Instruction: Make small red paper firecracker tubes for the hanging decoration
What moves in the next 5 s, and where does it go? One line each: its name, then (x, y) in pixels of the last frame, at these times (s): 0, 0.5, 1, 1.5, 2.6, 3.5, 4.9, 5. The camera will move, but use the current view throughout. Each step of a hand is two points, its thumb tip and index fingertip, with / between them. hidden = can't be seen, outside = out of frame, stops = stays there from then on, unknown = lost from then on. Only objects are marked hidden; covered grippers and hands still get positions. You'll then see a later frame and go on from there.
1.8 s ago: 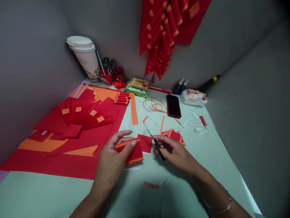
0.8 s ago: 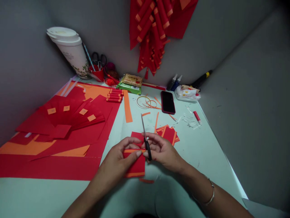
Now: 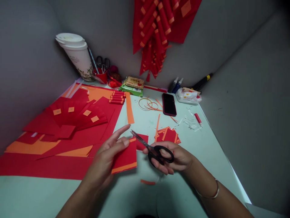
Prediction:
black-handled scissors: (149, 148) (152, 136) (156, 133) (150, 137) (148, 146) stops
red paper square with two orange borders: (125, 156) (136, 158) (147, 149) (128, 134) (117, 133) (121, 133) stops
small orange paper offcut: (135, 131) (136, 141) stops
left hand: (132, 139)/(130, 129) (139, 147)/(128, 127) (147, 148)/(141, 135) (133, 137)/(132, 140) (126, 135)/(111, 153) (129, 135)/(122, 149) (128, 136)/(113, 155) (128, 136)/(113, 155)
right hand: (161, 153)/(145, 154) (150, 151)/(147, 133) (150, 146)/(151, 129) (146, 151)/(145, 135) (154, 159)/(143, 144) (154, 159)/(142, 145) (152, 158)/(142, 143) (152, 158)/(142, 143)

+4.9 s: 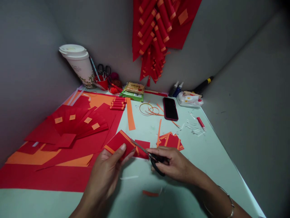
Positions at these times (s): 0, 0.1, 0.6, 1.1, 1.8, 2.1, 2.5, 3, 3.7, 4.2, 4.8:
black-handled scissors: (149, 154) (149, 154) (149, 155) (146, 167) (142, 180) stops
red paper square with two orange borders: (121, 145) (121, 145) (120, 145) (113, 142) (150, 163) (172, 139) (170, 142) stops
red paper square with white tape strips: (142, 150) (142, 150) (142, 150) (142, 150) (142, 150) (142, 150) (142, 150) (140, 154) (141, 157) (146, 164) (151, 162)
white tape backing strip: hidden hidden hidden hidden hidden hidden hidden hidden (149, 143) (138, 149) (145, 149)
left hand: (129, 145)/(114, 165) (129, 145)/(114, 166) (130, 144)/(119, 161) (113, 140)/(112, 143) (148, 157)/(150, 151) (135, 148)/(134, 142) (130, 147)/(126, 139) (132, 149)/(129, 143) (133, 148)/(128, 141) (139, 151)/(134, 148) (141, 152)/(137, 153)
right hand: (155, 167)/(144, 151) (155, 167)/(144, 151) (154, 166)/(143, 151) (157, 177)/(152, 170) (155, 155)/(152, 144) (175, 133)/(172, 130) (152, 150)/(152, 142) (145, 151)/(148, 147) (151, 161)/(145, 164) (155, 165)/(149, 157) (152, 149)/(153, 144)

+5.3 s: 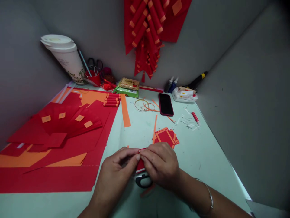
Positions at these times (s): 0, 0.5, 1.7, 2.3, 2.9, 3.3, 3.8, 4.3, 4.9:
red paper square with white tape strips: (141, 162) (142, 154) (141, 157) (141, 152) (142, 152) (142, 153) (138, 153) (124, 148) (126, 150)
white tape backing strip: hidden hidden hidden hidden hidden hidden (147, 154) (148, 166) hidden
left hand: (140, 156)/(141, 155) (140, 155)/(144, 155) (140, 155)/(144, 156) (140, 155)/(145, 155) (140, 156)/(146, 154) (139, 155)/(146, 156) (133, 150)/(133, 150) (120, 145)/(119, 143) (120, 143)/(116, 142)
right hand: (145, 157)/(141, 154) (146, 154)/(143, 153) (148, 151)/(143, 152) (149, 152)/(145, 154) (150, 153)/(145, 155) (150, 153)/(147, 157) (153, 159)/(150, 163) (154, 173)/(152, 179) (158, 128)/(158, 124)

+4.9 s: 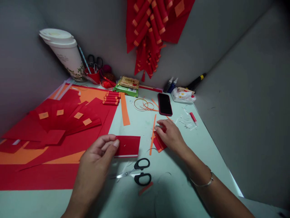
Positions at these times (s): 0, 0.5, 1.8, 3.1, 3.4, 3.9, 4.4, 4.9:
red paper square with white tape strips: (128, 146) (132, 151) (136, 154) (136, 154) (137, 154) (137, 155) (136, 155) (134, 155)
long narrow orange paper strip: (153, 135) (152, 136) (147, 152) (148, 154) (148, 151) (145, 148) (145, 149) (143, 150)
left hand: (119, 141)/(116, 140) (126, 142)/(123, 141) (134, 149)/(135, 147) (132, 147)/(132, 148) (134, 148)/(134, 149) (134, 149)/(135, 150) (133, 148)/(133, 149) (130, 145)/(130, 147)
right hand: (157, 127)/(157, 123) (153, 118)/(154, 119) (140, 149)/(137, 150) (141, 150)/(142, 149) (142, 149)/(141, 146) (141, 149)/(140, 146) (139, 150)/(139, 146) (139, 152)/(138, 147)

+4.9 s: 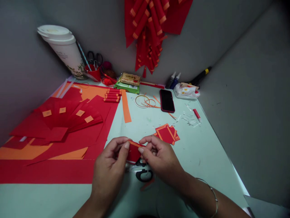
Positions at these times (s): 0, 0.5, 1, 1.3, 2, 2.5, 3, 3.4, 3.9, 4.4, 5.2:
red paper square with white tape strips: (135, 153) (134, 153) (133, 152) (134, 152) (132, 152) (137, 156) (130, 151) (130, 152) (133, 161) (127, 155) (117, 149)
long narrow orange paper strip: (143, 147) (143, 147) (143, 147) (143, 147) (144, 145) (144, 147) (143, 145) (142, 146) (141, 149) (134, 141) (116, 130)
left hand: (131, 142)/(130, 144) (130, 141)/(129, 143) (130, 141)/(128, 142) (132, 141)/(131, 140) (127, 139)/(129, 141) (137, 146)/(138, 149) (125, 139)/(127, 140) (124, 139)/(127, 138) (140, 148)/(135, 151) (131, 142)/(128, 143) (115, 133)/(111, 132)
right hand: (140, 149)/(138, 145) (140, 149)/(138, 146) (140, 149)/(140, 150) (141, 149)/(141, 150) (142, 149)/(141, 148) (139, 149)/(140, 150) (140, 148)/(140, 149) (139, 148)/(141, 150) (143, 151)/(142, 154) (148, 139)/(148, 136) (145, 182)/(142, 175)

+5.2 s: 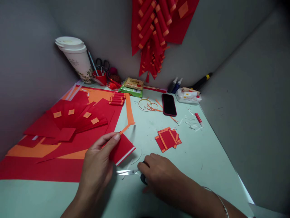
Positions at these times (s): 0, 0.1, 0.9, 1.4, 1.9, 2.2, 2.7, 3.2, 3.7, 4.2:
black-handled scissors: (138, 172) (141, 170) (145, 156) (145, 156) (145, 156) (145, 157) (146, 157) (146, 156) (146, 156) (147, 150)
red paper square with white tape strips: (122, 149) (122, 149) (126, 151) (128, 152) (130, 153) (130, 153) (132, 155) (132, 154) (132, 155) (126, 145)
long narrow orange paper strip: (121, 131) (121, 131) (126, 135) (129, 136) (130, 136) (131, 137) (133, 139) (132, 139) (131, 140) (123, 134)
left hand: (120, 134)/(117, 133) (120, 134)/(116, 133) (127, 136)/(121, 136) (129, 137)/(125, 138) (131, 138)/(126, 138) (131, 138)/(127, 138) (134, 139)/(129, 140) (134, 139)/(129, 141) (134, 139)/(129, 140) (124, 135)/(120, 135)
right hand: (148, 184)/(144, 176) (151, 179)/(145, 173) (148, 171)/(140, 154) (146, 171)/(139, 154) (145, 168)/(138, 153) (145, 169)/(138, 153) (146, 167)/(139, 152) (145, 167)/(139, 152) (144, 165)/(139, 152) (150, 162)/(145, 148)

